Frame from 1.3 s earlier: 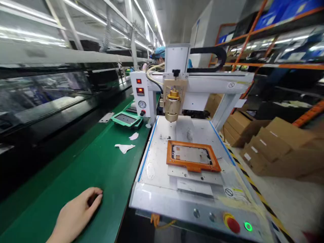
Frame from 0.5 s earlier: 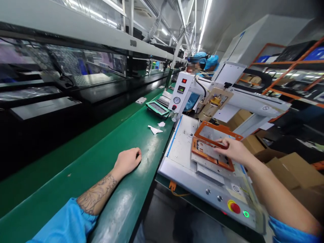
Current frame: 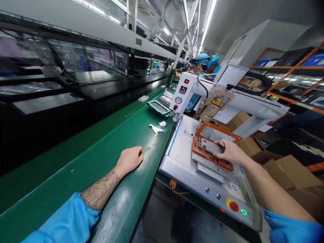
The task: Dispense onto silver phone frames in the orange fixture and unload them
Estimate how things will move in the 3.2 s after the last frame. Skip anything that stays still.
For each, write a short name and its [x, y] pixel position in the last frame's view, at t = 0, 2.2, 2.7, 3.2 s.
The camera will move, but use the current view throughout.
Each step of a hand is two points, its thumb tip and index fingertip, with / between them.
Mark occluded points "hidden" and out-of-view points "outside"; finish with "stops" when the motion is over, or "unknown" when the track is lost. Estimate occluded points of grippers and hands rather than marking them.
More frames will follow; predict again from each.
silver phone frame: [211, 146] [81, 133] stops
silver phone frame: hidden [103, 197] [180, 168] [211, 150]
left hand: [143, 153]/[144, 155] [78, 205]/[52, 186] unknown
right hand: [216, 154]/[225, 148] [99, 228]/[115, 182] [187, 183]/[183, 159] [218, 160]/[212, 143]

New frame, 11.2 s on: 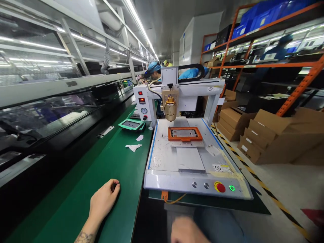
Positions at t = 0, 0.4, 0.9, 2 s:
orange fixture lid: [185, 134] [186, 145] [184, 131] [178, 131]
silver phone frame: [185, 134] [185, 134] [185, 134] [157, 174]
left hand: [117, 184]/[118, 186] [117, 184]/[119, 187] [117, 184]/[119, 187] [102, 177]/[104, 177]
right hand: [172, 237]/[176, 239] [186, 152]/[195, 154] [195, 128]/[197, 132] [165, 181]/[165, 170]

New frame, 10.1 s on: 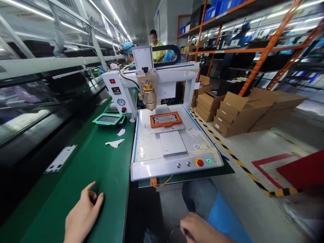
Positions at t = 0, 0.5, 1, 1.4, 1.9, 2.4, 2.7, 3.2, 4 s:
right hand: [189, 238]/[185, 237] outside outside outside outside outside outside stops

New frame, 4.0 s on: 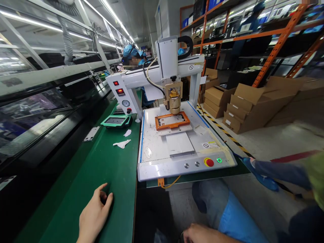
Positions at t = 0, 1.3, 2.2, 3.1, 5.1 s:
orange fixture lid: [172, 121] [172, 121] [172, 121] [163, 118] [155, 122]
left hand: [110, 190]/[105, 185] [110, 190]/[106, 186] [110, 191]/[109, 186] [109, 192]/[111, 184] outside
right hand: outside outside [187, 185]/[195, 190] [175, 120]/[184, 117] unknown

